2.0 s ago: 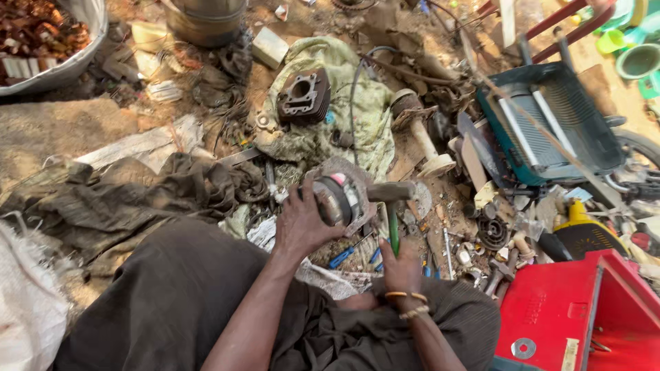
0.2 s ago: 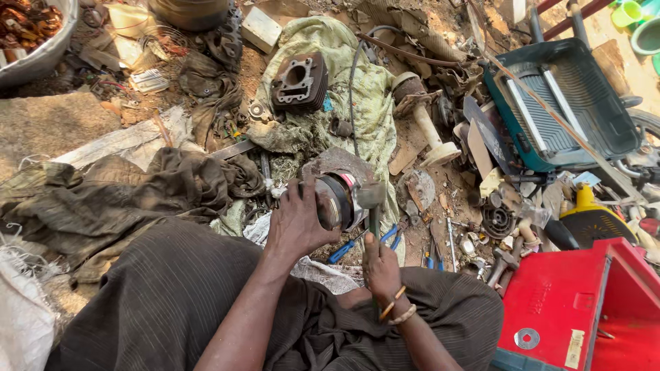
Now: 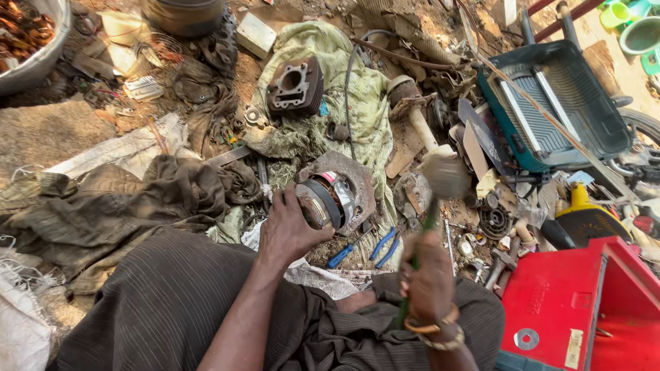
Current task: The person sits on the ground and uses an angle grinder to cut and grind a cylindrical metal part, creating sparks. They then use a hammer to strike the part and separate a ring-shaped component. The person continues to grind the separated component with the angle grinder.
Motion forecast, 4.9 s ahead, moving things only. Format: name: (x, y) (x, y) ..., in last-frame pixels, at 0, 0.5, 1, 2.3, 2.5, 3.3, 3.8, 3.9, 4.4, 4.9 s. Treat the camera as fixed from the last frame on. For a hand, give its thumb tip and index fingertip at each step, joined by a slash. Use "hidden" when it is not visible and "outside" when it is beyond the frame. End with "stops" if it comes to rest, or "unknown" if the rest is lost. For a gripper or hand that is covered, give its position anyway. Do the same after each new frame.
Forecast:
hammer with green handle: (431, 222) (422, 216) (386, 227) (363, 256) stops
motor stator ring with copper windings: (325, 202) (325, 203) (318, 205) (316, 202) (303, 201) (265, 253) outside outside (336, 218) (313, 195)
round metal motor end cover: (343, 196) (345, 197) (341, 198) (351, 204) (349, 200) (368, 207) outside hidden hidden hidden
metal motor end cover with shaft: (312, 207) (314, 208) (304, 208) (300, 210) (289, 211) (242, 295) outside outside (311, 217) (323, 211)
left hand: (332, 233)/(291, 181) (330, 240)/(291, 179) (326, 235)/(285, 177) (310, 212)/(265, 183) (306, 218)/(262, 184) (262, 240)/(236, 207) unknown
right hand: (431, 242)/(412, 261) (418, 230)/(407, 255) (381, 238)/(373, 261) (333, 234)/(361, 173) (342, 237)/(345, 164) (354, 207)/(389, 157) outside outside (421, 274)/(422, 262) (376, 244)/(377, 230)

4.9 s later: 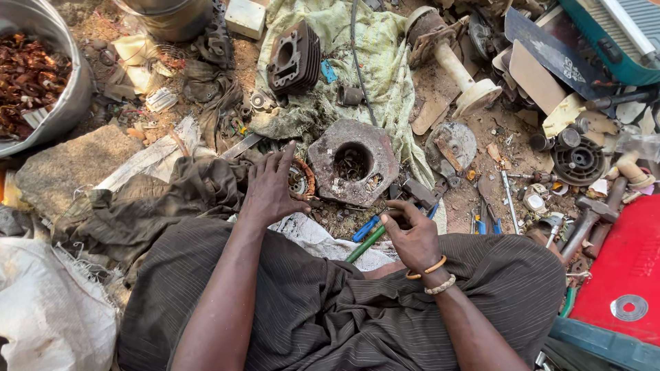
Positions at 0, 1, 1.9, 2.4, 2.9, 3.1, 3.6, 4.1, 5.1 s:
hammer with green handle: (384, 228) (384, 228) (384, 228) (379, 219) (423, 203) (456, 184) (414, 181) (413, 191) (505, 174)
motor stator ring with copper windings: (296, 179) (342, 166) (341, 161) (346, 160) (371, 139) (377, 131) (378, 137) (379, 145) (374, 149)
metal motor end cover with shaft: (289, 197) (330, 183) (332, 179) hidden hidden hidden hidden hidden hidden
left hand: (311, 213)/(291, 141) (185, 128)/(177, 120) (354, 200)/(313, 140) (357, 199)/(315, 135) (365, 170)/(346, 102) (359, 165)/(356, 100) (352, 168)/(356, 111) (350, 191)/(357, 117) (351, 198)/(345, 107)
right hand: (384, 218)/(389, 204) (342, 201)/(384, 171) (369, 208)/(386, 198) (370, 219)/(385, 216) (422, 188)/(416, 194) (457, 173)/(446, 170) (412, 169)/(402, 165) (420, 183)/(410, 172) (481, 184)/(481, 165)

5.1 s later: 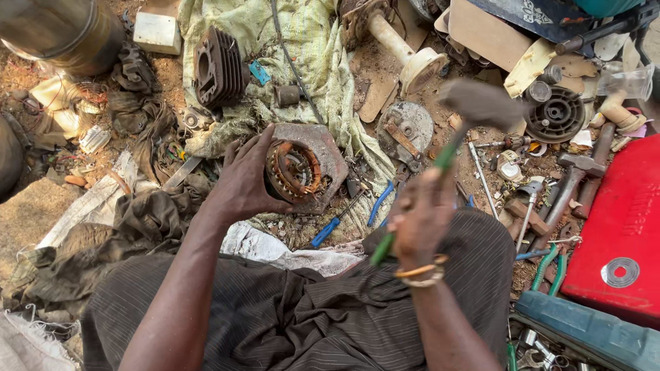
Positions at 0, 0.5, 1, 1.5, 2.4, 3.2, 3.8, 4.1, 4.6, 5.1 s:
hammer with green handle: (441, 165) (469, 173) (515, 176) (465, 171) (340, 208) (456, 163) (450, 167) (331, 198) (365, 212) (358, 241)
motor stator ring with copper windings: (293, 171) (286, 177) (293, 175) (311, 164) (304, 162) (298, 155) (308, 150) (301, 164) (295, 158) (295, 175)
metal motor end cover with shaft: hidden hidden hidden hidden hidden hidden hidden hidden (263, 156) (263, 180)
left hand: (297, 220)/(267, 126) (288, 224)/(255, 137) (302, 217)/(271, 128) (308, 207)/(291, 114) (299, 206)/(294, 114) (295, 204)/(289, 107) (304, 200)/(303, 104) (297, 205)/(303, 110) (285, 180)/(248, 101) (276, 231)/(250, 144)
right hand: (419, 181)/(420, 157) (433, 192)/(421, 170) (461, 196)/(433, 184) (466, 182)/(435, 186) (336, 204)/(333, 220) (439, 158)/(420, 168) (439, 162)/(420, 175) (322, 195)/(325, 203) (351, 208)/(352, 207) (313, 223)/(350, 177)

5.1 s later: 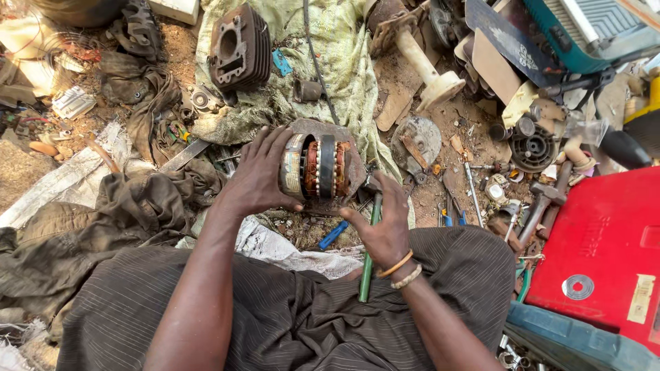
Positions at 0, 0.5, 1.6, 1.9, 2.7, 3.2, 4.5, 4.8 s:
motor stator ring with copper windings: (327, 166) (316, 171) (340, 170) (340, 170) (319, 183) (330, 176) (328, 155) (325, 158)
metal motor end cover with shaft: (295, 166) (305, 171) (320, 173) (274, 163) (194, 160) outside hidden hidden
left hand: (301, 217)/(286, 129) (308, 219)/(290, 134) (282, 168)/(276, 173) (224, 149)/(229, 151) (172, 162)/(164, 166) outside (314, 150)/(292, 137) (289, 139)/(296, 144)
right hand: (342, 213)/(378, 174) (315, 218)/(323, 139) (328, 214)/(344, 142) (343, 214)/(367, 140) (311, 215)/(343, 151) (321, 205)/(344, 144) (344, 204)/(362, 159) (357, 184)/(364, 171)

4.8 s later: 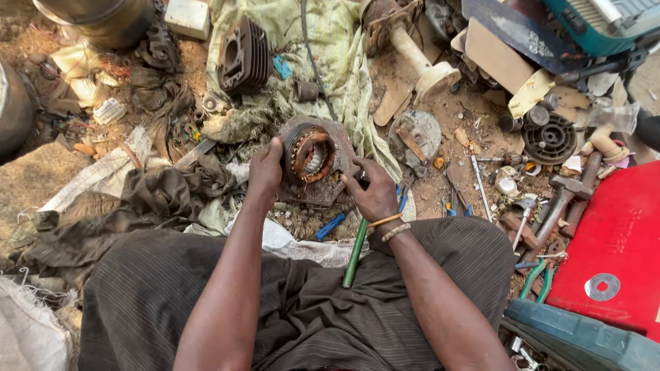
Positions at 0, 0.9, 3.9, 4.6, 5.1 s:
motor stator ring with copper windings: (308, 155) (291, 159) (301, 249) stops
left hand: (276, 137)/(286, 143) (300, 185)/(303, 175) outside outside unknown
right hand: (342, 181)/(351, 168) (303, 185)/(320, 138) (453, 116)/(473, 101) outside unknown

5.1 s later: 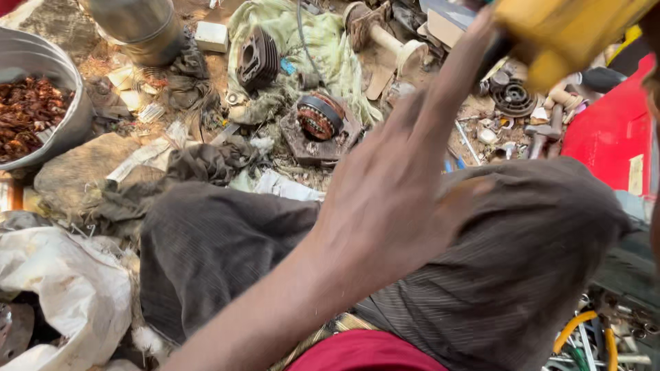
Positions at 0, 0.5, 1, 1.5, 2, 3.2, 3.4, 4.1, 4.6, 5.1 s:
yellow angle grinder: (572, 31) (510, 60) (501, 46) (484, 51) (458, 60) (395, 98) (400, 95) (390, 94) (404, 93) (406, 101)
left hand: (468, 177)/(441, 39) (367, 311)/(349, 287) (476, 124)/(462, 88) (479, 151)/(466, 117) (348, 166)/(341, 171) (275, 131)/(270, 126) (275, 132)/(269, 127) (274, 131)/(267, 126) (338, 144)/(317, 133) (366, 151)/(327, 122)
right hand: (619, 9)/outside (484, 50)/(480, 48) (492, 30)/(478, 40) (458, 62)/(460, 55) (445, 87)/(462, 51) (400, 121)/(404, 92) (406, 118)/(409, 86) (397, 119)/(398, 87) (410, 119)/(413, 86) (409, 124)/(412, 86)

